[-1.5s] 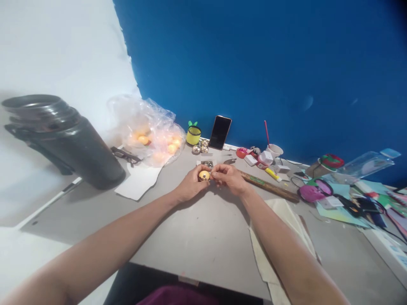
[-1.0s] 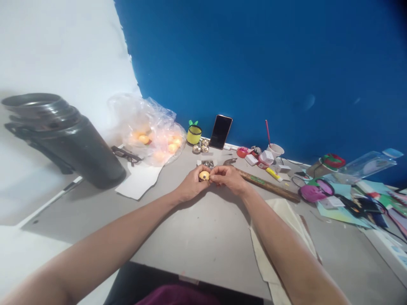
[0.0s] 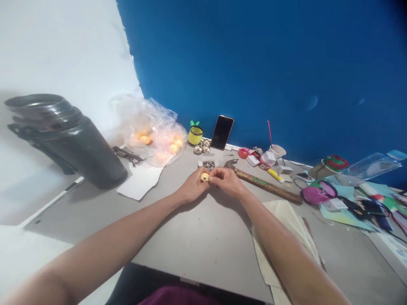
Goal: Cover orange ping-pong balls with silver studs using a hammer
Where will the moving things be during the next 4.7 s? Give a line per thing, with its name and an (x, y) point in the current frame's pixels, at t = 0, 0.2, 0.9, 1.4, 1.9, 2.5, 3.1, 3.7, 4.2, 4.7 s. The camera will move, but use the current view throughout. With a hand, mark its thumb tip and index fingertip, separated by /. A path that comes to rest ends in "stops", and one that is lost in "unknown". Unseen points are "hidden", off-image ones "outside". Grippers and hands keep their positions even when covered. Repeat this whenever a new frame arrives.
left hand: (211, 184)/(209, 179) (210, 184)/(209, 179) (211, 187)/(211, 178) (212, 186)/(211, 179) (211, 172)/(208, 179) (211, 171)/(206, 180) (213, 177)/(208, 179) (211, 170)/(208, 176) (209, 167)/(208, 175) (212, 182)/(209, 172)
right hand: (210, 180)/(211, 182) (209, 180)/(211, 182) (208, 178)/(212, 179) (207, 179)/(213, 181) (208, 175)/(213, 181) (205, 182)/(213, 182) (205, 183)/(214, 183) (220, 170)/(224, 174) (230, 170)/(231, 169) (233, 174)/(236, 172)

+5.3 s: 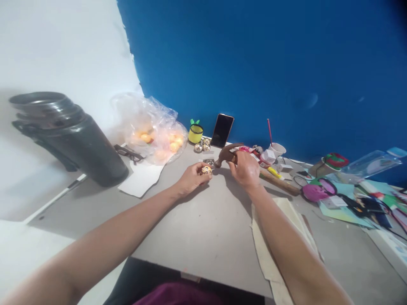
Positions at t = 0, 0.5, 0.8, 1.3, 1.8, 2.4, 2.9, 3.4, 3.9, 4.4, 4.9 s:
claw hammer with wooden handle: (259, 171) (252, 169) (249, 169) (249, 170) (247, 171) stops
right hand: (230, 161)/(234, 157) (222, 161)/(225, 156) (221, 162)/(224, 156) (222, 161)/(224, 155) (220, 162)/(223, 156) (218, 163)/(221, 161) (219, 163)/(222, 154) stops

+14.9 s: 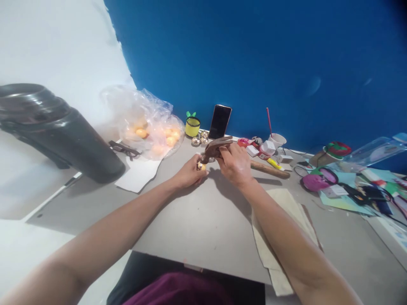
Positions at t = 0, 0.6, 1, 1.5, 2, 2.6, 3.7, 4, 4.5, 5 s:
orange ping-pong ball with silver studs: (202, 167) (202, 166) (203, 168) (199, 162) (193, 157) (193, 158) (193, 159) (192, 160) (203, 161) (206, 163)
claw hammer with wooden handle: (247, 164) (258, 174) (258, 178) (258, 179) (258, 180) stops
small silver stud: hidden hidden hidden hidden hidden hidden (204, 146) (204, 145) (211, 157) (211, 160)
left hand: (209, 173)/(206, 164) (211, 165)/(208, 169) (209, 161)/(208, 167) (203, 154)/(204, 159) (185, 143)/(197, 154) (186, 144)/(198, 154) (187, 144)/(198, 155) (188, 145)/(198, 156) (205, 158)/(206, 156) (205, 155)/(211, 159)
right hand: (217, 155)/(219, 151) (229, 158)/(230, 155) (230, 160)/(232, 158) (229, 159)/(232, 156) (214, 151)/(214, 153) (208, 155)/(207, 156) (206, 147)/(207, 150) (204, 142)/(207, 147) (213, 154)/(215, 157) (214, 160)/(215, 162)

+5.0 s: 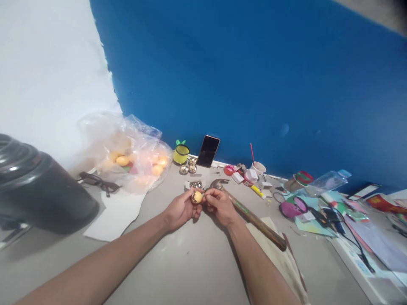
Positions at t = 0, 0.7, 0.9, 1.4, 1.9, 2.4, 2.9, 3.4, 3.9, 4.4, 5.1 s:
left hand: (196, 189)/(202, 193) (203, 198)/(205, 193) (206, 201)/(205, 192) (203, 196)/(202, 192) (205, 199)/(202, 191) (204, 199)/(202, 191) (205, 202)/(203, 190) (205, 201)/(204, 193) (205, 203)/(204, 194) (206, 205)/(206, 197) (206, 206)/(209, 199)

